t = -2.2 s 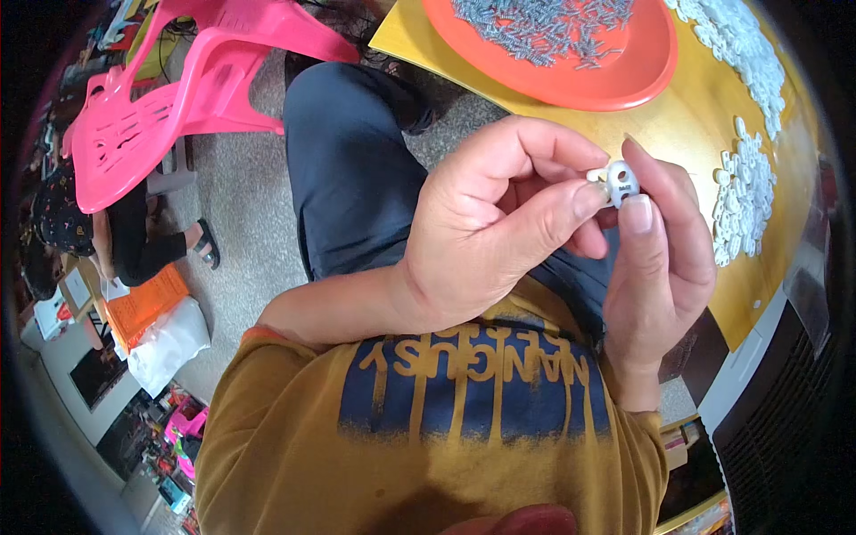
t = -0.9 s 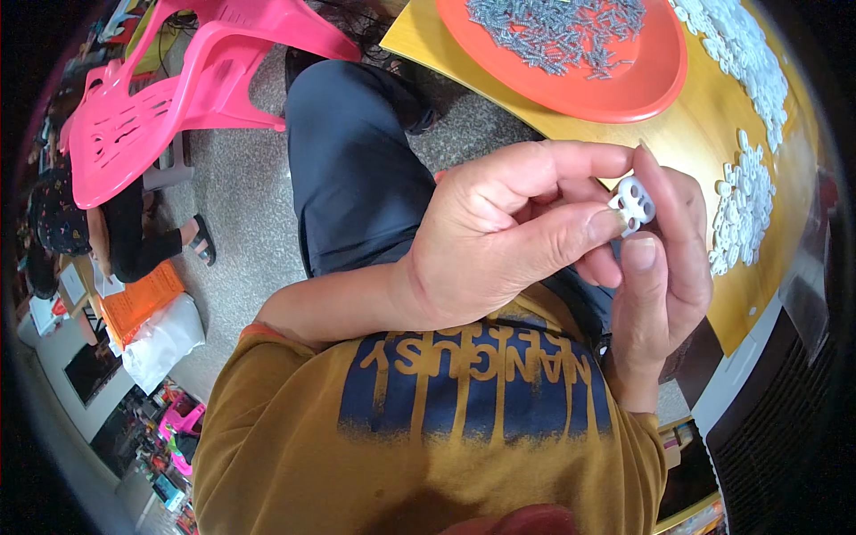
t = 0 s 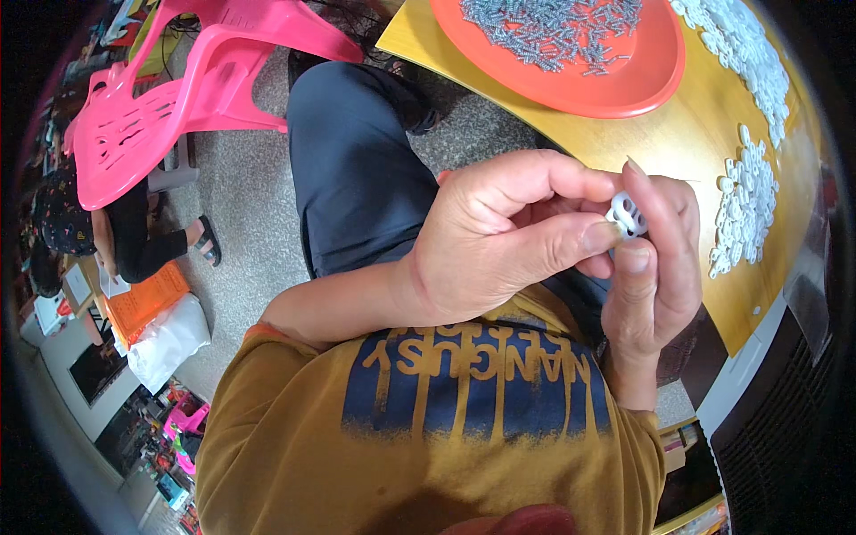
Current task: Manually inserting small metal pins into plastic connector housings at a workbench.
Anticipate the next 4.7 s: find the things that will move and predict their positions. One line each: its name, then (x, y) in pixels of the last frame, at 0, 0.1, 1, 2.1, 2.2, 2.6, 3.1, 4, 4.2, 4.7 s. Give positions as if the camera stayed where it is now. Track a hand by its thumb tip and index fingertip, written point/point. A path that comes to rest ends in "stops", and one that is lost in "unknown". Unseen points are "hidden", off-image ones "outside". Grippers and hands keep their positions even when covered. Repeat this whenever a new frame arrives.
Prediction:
white oval plastic housing: (629, 213) (628, 213) (631, 216) (631, 196) (634, 197) (651, 208) (644, 210) (633, 218) stops
left hand: (597, 233)/(616, 194) (597, 234)/(613, 197) (600, 237)/(616, 199) (609, 217)/(616, 195) (611, 222)/(618, 193) (637, 242)/(632, 188) (617, 257)/(627, 179) (618, 261)/(613, 196) (618, 261)/(612, 205) (617, 254)/(606, 203)
right hand: (622, 236)/(628, 165) (623, 239)/(629, 168) (632, 241)/(628, 163) (649, 224)/(628, 162) (653, 226)/(629, 160) (680, 259)/(643, 163) (681, 256)/(648, 157) (675, 256)/(639, 185) (671, 257)/(636, 190) (665, 245)/(637, 183)

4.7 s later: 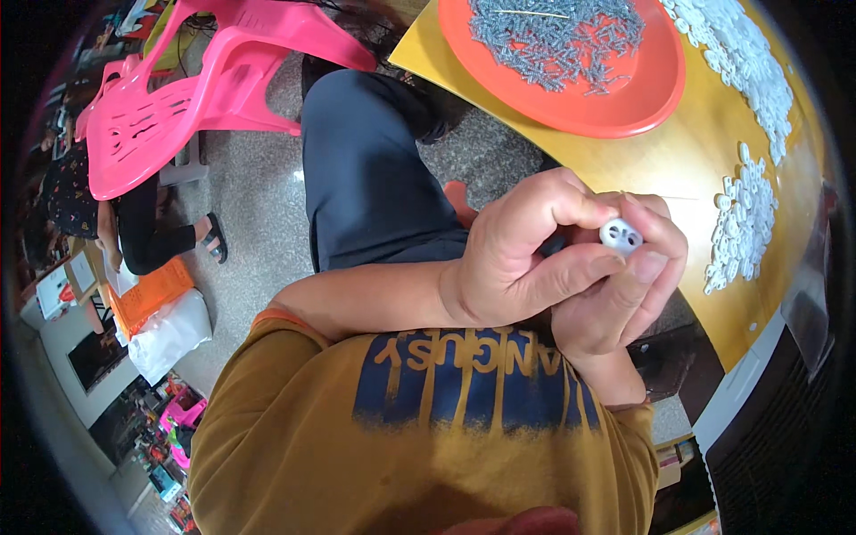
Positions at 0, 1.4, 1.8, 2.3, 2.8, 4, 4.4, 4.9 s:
white oval plastic housing: (621, 237) outside hidden hidden hidden hidden hidden hidden
left hand: (607, 268)/(598, 219) outside unknown
right hand: (653, 260)/(629, 200) (710, 270)/(733, 241) (728, 290)/(744, 274) (708, 280)/(740, 275) (716, 284)/(735, 273) (697, 220)/(686, 196) (669, 195)/(658, 173) (622, 203)/(616, 188)

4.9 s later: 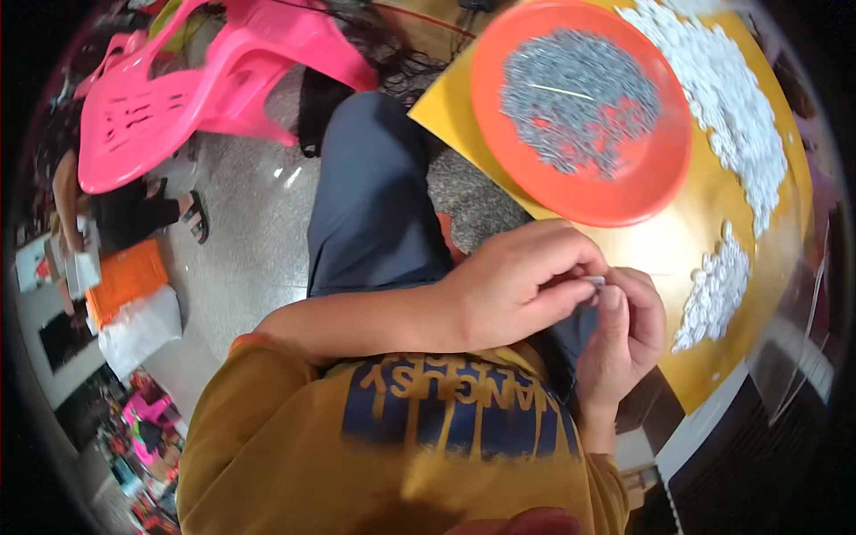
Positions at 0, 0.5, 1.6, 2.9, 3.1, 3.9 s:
small white two-hole plastic insert: (594, 281) (567, 278) (549, 290) hidden hidden (559, 291)
left hand: (580, 289)/(594, 271) (553, 285)/(561, 274) (539, 300)/(539, 289) (545, 303)/(565, 288) (541, 301)/(556, 285) (541, 295)/(565, 263)
right hand: (614, 290)/(611, 275) (659, 186)/(662, 176) (669, 171)/(673, 170) (589, 303)/(610, 288) (580, 301)/(595, 282) (586, 302)/(583, 285)

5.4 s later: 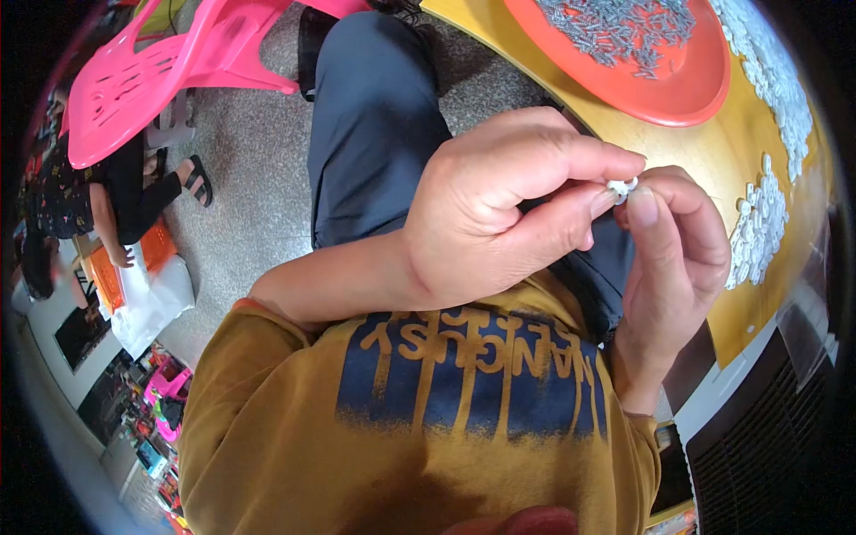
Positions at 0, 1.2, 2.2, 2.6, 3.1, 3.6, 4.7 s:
small white two-hole plastic insert: (621, 189) (598, 175) (658, 182) (657, 181) (679, 186) stops
small metal spring: hidden hidden (668, 191) (669, 192) (693, 201) stops
white oval plastic housing: hidden hidden hidden hidden (757, 213) (715, 207) (709, 204)
left hand: (596, 198)/(636, 167) (577, 186)/(614, 152) (653, 182)/(660, 158) (646, 181)/(662, 160) (665, 181)/(681, 153) stops
right hand: (639, 198)/(635, 193) (623, 193)/(627, 190) (756, 230)/(768, 221) (754, 210)/(760, 198) (775, 219)/(764, 196) (740, 204)/(714, 180) (723, 226)/(720, 182)

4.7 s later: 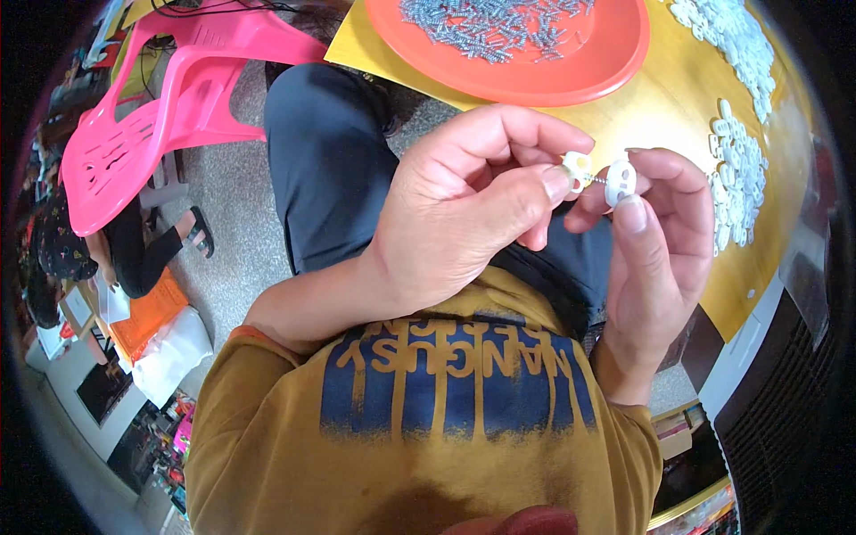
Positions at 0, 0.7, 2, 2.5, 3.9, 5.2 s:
small white two-hole plastic insert: (576, 173) (572, 177) (579, 200) (576, 207) (585, 218) hidden
white oval plastic housing: (621, 183) (604, 183) (598, 194) (595, 196) (598, 205) (603, 232)
left hand: (561, 176)/(581, 142) (556, 187)/(574, 151) (557, 217)/(578, 170) (558, 222)/(574, 154) (560, 230)/(585, 174) (571, 256)/(586, 212)
right hand: (637, 203)/(633, 155) (606, 208)/(620, 156) (612, 210)/(611, 164) (606, 224)/(597, 169) (588, 234)/(601, 167) (624, 274)/(606, 192)

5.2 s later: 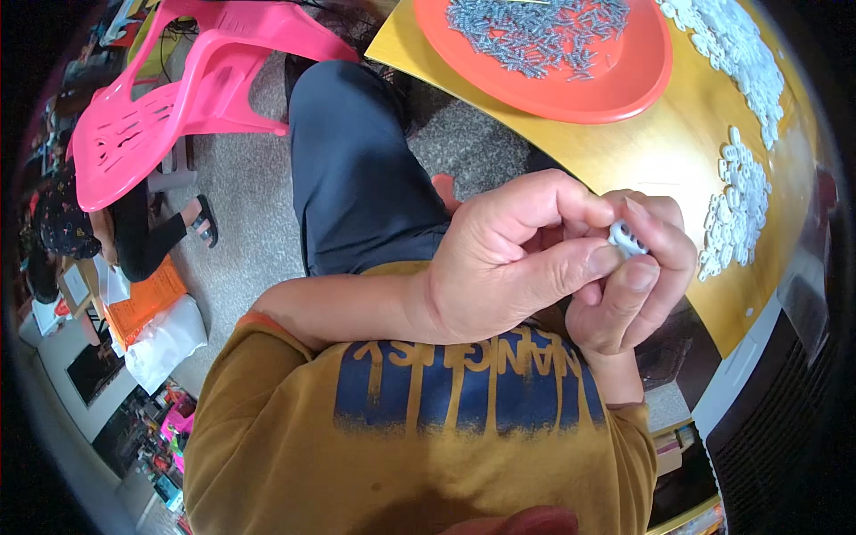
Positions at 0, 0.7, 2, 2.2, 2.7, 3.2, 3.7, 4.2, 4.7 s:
white oval plastic housing: (627, 239) (631, 215) hidden hidden hidden hidden hidden hidden hidden
left hand: (597, 260)/(613, 221) (611, 214)/(621, 198) (738, 136)/(740, 130) (730, 137)/(730, 129) (755, 164)/(756, 157) (762, 192)/(762, 184) (770, 185)/(766, 179) (788, 231)/(774, 225) (714, 226)/(715, 226)
right hand: (646, 277)/(631, 204) (623, 239)/(645, 181) (733, 266)/(751, 260) (731, 267)/(747, 260) (720, 248)/(753, 235) (719, 253)/(742, 245) (735, 276)/(747, 266) (741, 287)/(756, 281) (705, 247)/(721, 225)

